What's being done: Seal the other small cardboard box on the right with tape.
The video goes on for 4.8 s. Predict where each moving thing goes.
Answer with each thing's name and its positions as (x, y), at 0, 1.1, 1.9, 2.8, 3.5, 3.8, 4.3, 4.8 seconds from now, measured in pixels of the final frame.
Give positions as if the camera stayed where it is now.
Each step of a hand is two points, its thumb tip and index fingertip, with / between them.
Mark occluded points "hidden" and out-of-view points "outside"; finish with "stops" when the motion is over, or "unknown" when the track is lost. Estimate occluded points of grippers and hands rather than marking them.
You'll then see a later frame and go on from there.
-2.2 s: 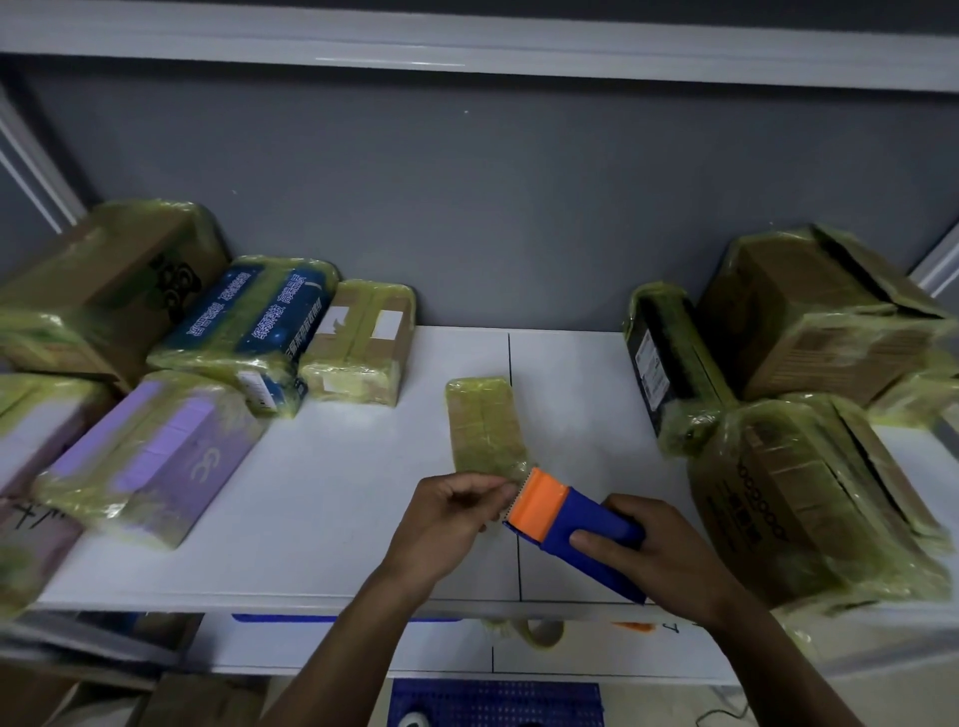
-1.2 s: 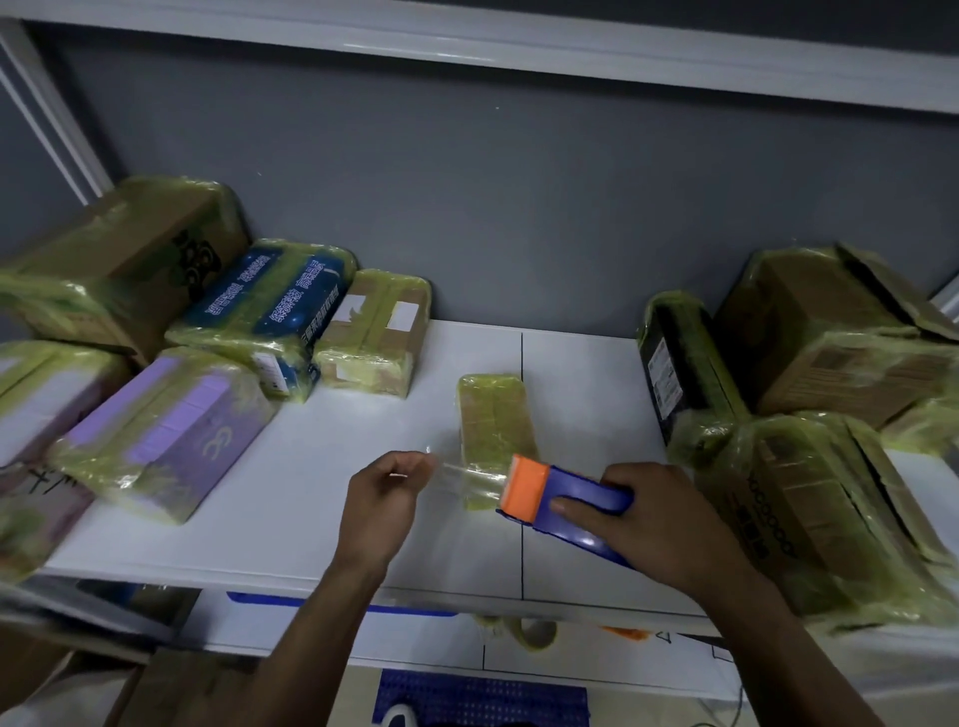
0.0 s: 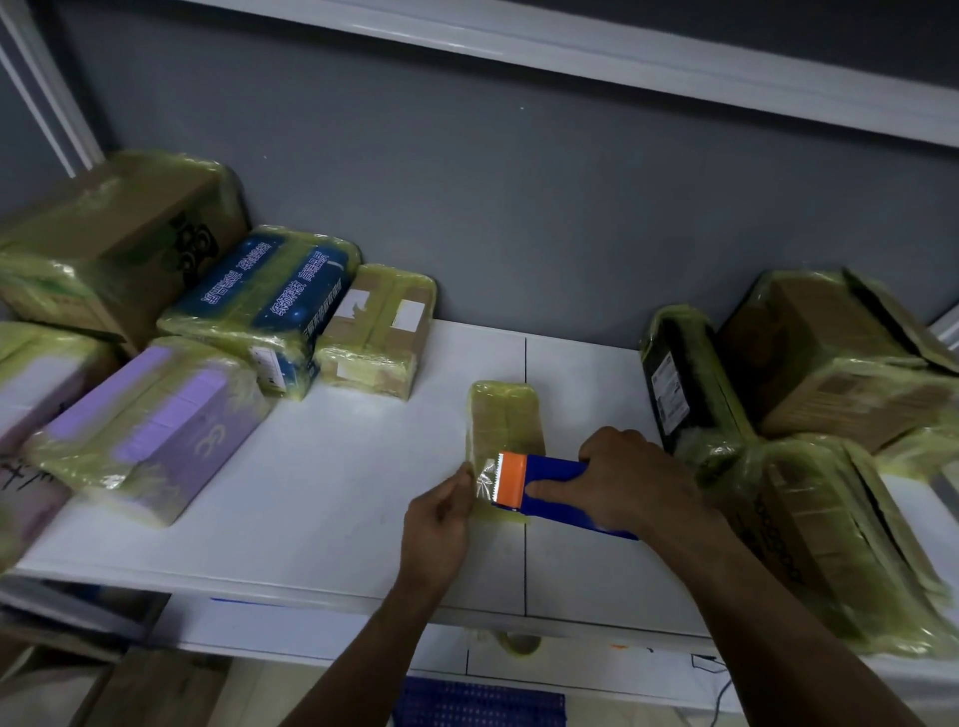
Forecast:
blue and orange tape dispenser: (557, 492) (585, 497) (581, 510) (591, 521) (604, 523) (612, 527) (621, 542) (596, 535)
small cardboard box with yellowish tape: (505, 442) (505, 442) (506, 453) (502, 456) (478, 452) (486, 453) stops
left hand: (467, 481)/(479, 466) (474, 483)/(482, 456) (493, 498)/(492, 475) (494, 521)/(507, 482) (468, 483)/(469, 468) (459, 499)/(502, 475) (491, 498)/(498, 482) (507, 516)/(501, 481)
right hand: (524, 488)/(583, 474) (556, 495)/(611, 489) (550, 506)/(608, 504) (563, 516)/(616, 513) (583, 521)/(635, 520) (590, 525)/(634, 515) (601, 538)/(648, 538) (570, 526)/(627, 529)

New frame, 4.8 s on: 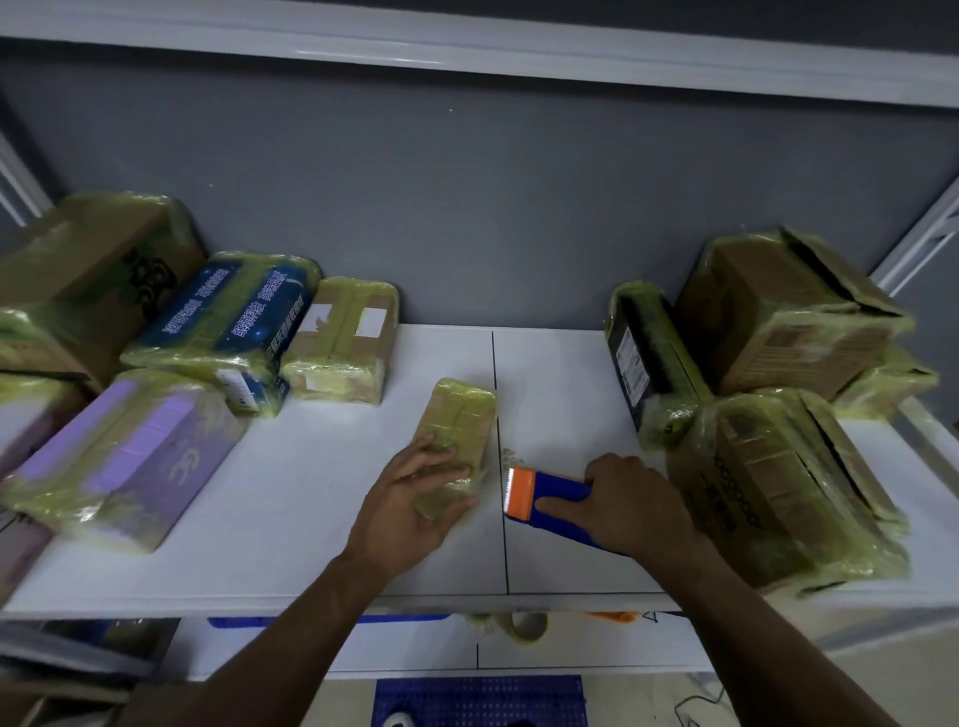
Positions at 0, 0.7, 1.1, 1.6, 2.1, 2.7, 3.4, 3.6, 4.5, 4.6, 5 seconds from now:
blue and orange tape dispenser: (562, 507) (530, 500) (524, 488) (550, 486) (615, 498) (614, 496) (629, 518) (640, 578) (620, 620) (613, 617) (608, 591)
small cardboard box with yellowish tape: (454, 444) (455, 441) (448, 438) (464, 464) (481, 478) (485, 509) (495, 481) (492, 473) stops
left hand: (474, 499)/(468, 468) (492, 483)/(429, 433) (483, 485)/(433, 433) (496, 510)/(439, 458) (517, 533)/(449, 475) (484, 528)/(477, 486) (506, 532)/(488, 481) (554, 540)/(538, 514) (516, 578)/(535, 583) (504, 581)/(521, 581) (443, 566)/(455, 559)
right hand: (536, 501)/(592, 497) (503, 488)/(557, 488) (499, 484)/(544, 479) (539, 475)/(579, 478) (609, 470)/(635, 511) (610, 474)/(631, 513) (621, 508)/(662, 541) (641, 576)/(658, 589) (623, 622)/(630, 615) (616, 621)/(626, 612) (606, 588)/(627, 579)

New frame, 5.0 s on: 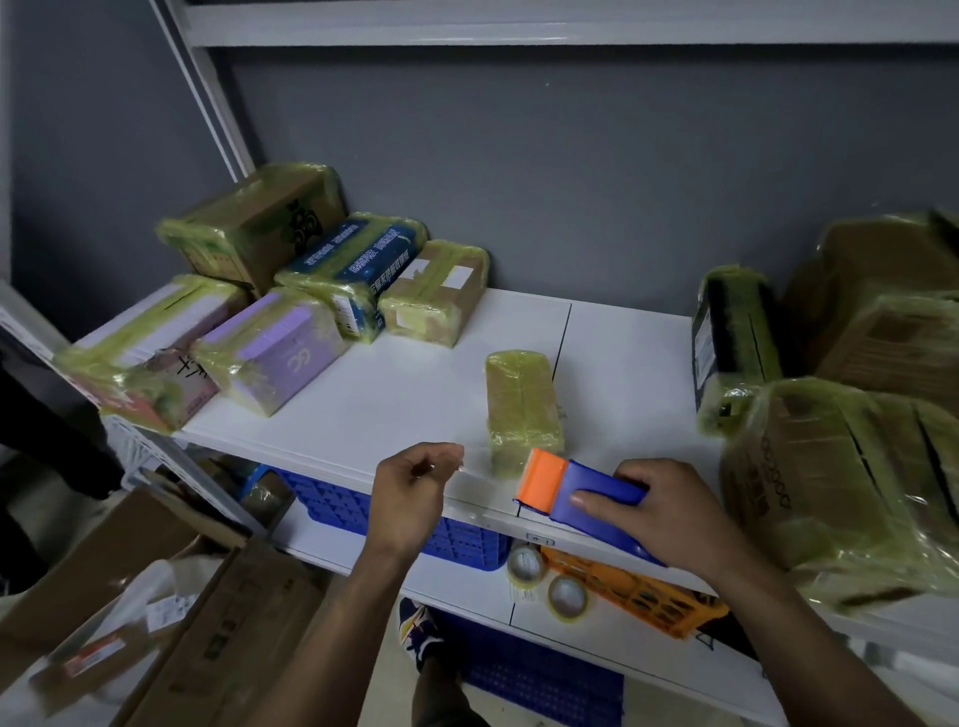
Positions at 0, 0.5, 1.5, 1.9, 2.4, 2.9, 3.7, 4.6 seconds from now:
blue and orange tape dispenser: (587, 505) (555, 447) (562, 450) (564, 452) (587, 449) (586, 446) (615, 450) (626, 459)
left hand: (454, 456)/(464, 452) (456, 437)/(458, 433) (489, 444)/(482, 410) (502, 458)/(498, 415) (505, 455)/(500, 413) (509, 460)/(511, 414) (498, 442)/(515, 419) (513, 438)/(513, 428)
right hand: (580, 496)/(613, 505) (522, 448)/(580, 432) (532, 449)/(582, 427) (532, 452)/(584, 435) (556, 452)/(610, 441) (551, 451)/(606, 436) (580, 452)/(638, 445) (596, 459)/(646, 456)

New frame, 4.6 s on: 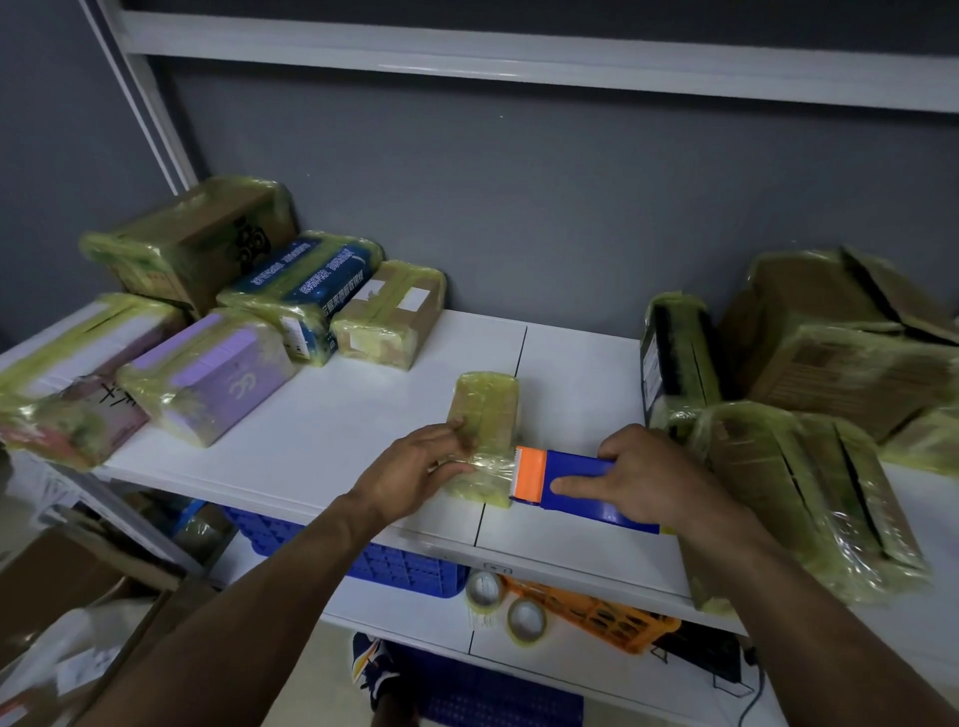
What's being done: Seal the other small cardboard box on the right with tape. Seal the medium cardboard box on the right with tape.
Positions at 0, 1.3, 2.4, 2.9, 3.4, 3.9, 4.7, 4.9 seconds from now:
blue and orange tape dispenser: (580, 486) (594, 498) (536, 485) (560, 462) (575, 473) (526, 455) (459, 425) (472, 429)
small cardboard box with yellowish tape: (481, 436) (475, 429) (469, 425) (472, 421) (475, 415) (433, 413) (301, 367) (294, 379)
left hand: (469, 467)/(469, 455) (459, 466)/(487, 445) (484, 465)/(484, 446) (499, 471)/(484, 448) (502, 444)/(462, 400) (451, 456)/(412, 399) (310, 388)/(272, 346) (366, 397)/(372, 361)
right hand: (551, 487)/(599, 482) (570, 493)/(622, 493) (512, 473)/(563, 479) (545, 448)/(591, 471) (564, 440)/(596, 487) (520, 424)/(535, 466) (451, 395)/(475, 435) (464, 400)/(484, 443)

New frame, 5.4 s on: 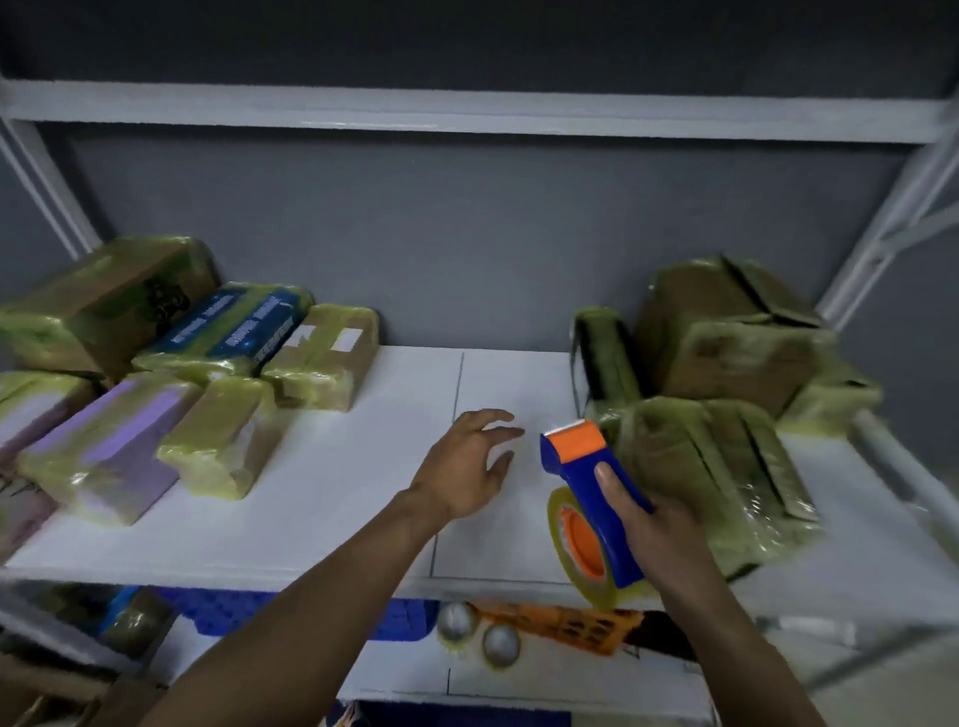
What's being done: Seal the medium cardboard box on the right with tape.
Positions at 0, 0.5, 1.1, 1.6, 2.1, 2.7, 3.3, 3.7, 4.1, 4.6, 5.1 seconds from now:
blue and orange tape dispenser: (592, 510) (734, 565) (684, 564) (571, 473) (489, 389) (456, 397) (467, 397) (464, 401) (459, 397) (470, 404) (457, 411)
medium cardboard box with black lettering: (682, 483) (664, 481) (585, 499) (476, 477) (473, 473) (463, 475) stops
left hand: (509, 453)/(520, 427) (693, 463)/(658, 398) (573, 481)/(526, 443) (452, 453)/(400, 436) (427, 446)/(409, 426) (360, 402)/(380, 395) (394, 405)/(405, 397) (384, 400)/(394, 398) (368, 381)/(368, 382) (322, 418)/(327, 423) (360, 453)/(346, 466)
right hand: (599, 475)/(593, 519) (769, 525)/(736, 588) (693, 509)/(684, 572) (573, 427)/(572, 474) (483, 346)/(517, 396) (429, 355)/(481, 383) (444, 359)/(482, 396) (438, 364)/(478, 397) (434, 357)/(489, 388) (423, 372)/(486, 382) (402, 386)/(470, 382)

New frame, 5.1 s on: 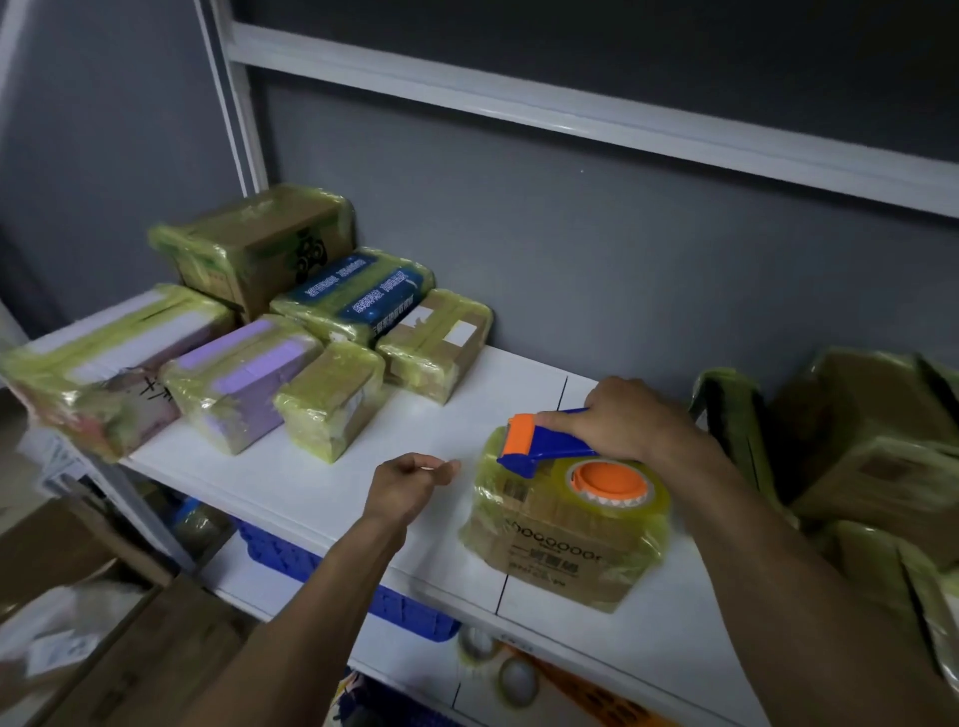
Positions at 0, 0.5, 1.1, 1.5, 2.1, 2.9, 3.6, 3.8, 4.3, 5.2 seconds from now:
blue and orange tape dispenser: (581, 459) (579, 460) (581, 463) (584, 458) (617, 465) (576, 460) (601, 470) (609, 468) (615, 473) (651, 492)
medium cardboard box with black lettering: (562, 526) (562, 526) (568, 527) (565, 525) (562, 523) (535, 512) (543, 521) (546, 521) stops
left hand: (459, 462)/(442, 471) (481, 472)/(454, 463) (515, 509)/(505, 436) (523, 513)/(520, 462) (521, 513)/(510, 438) (512, 516)/(502, 417) (521, 520)/(510, 428) (524, 524)/(514, 429) (527, 518)/(517, 422) (547, 533)/(534, 445)
right hand: (533, 415)/(600, 429) (552, 396)/(585, 424) (556, 397)/(569, 415) (580, 431)/(576, 397) (611, 450)/(607, 412) (562, 431)/(567, 413) (587, 440)/(592, 413) (594, 435)/(600, 417) (587, 446)/(597, 427) (625, 460)/(630, 441)

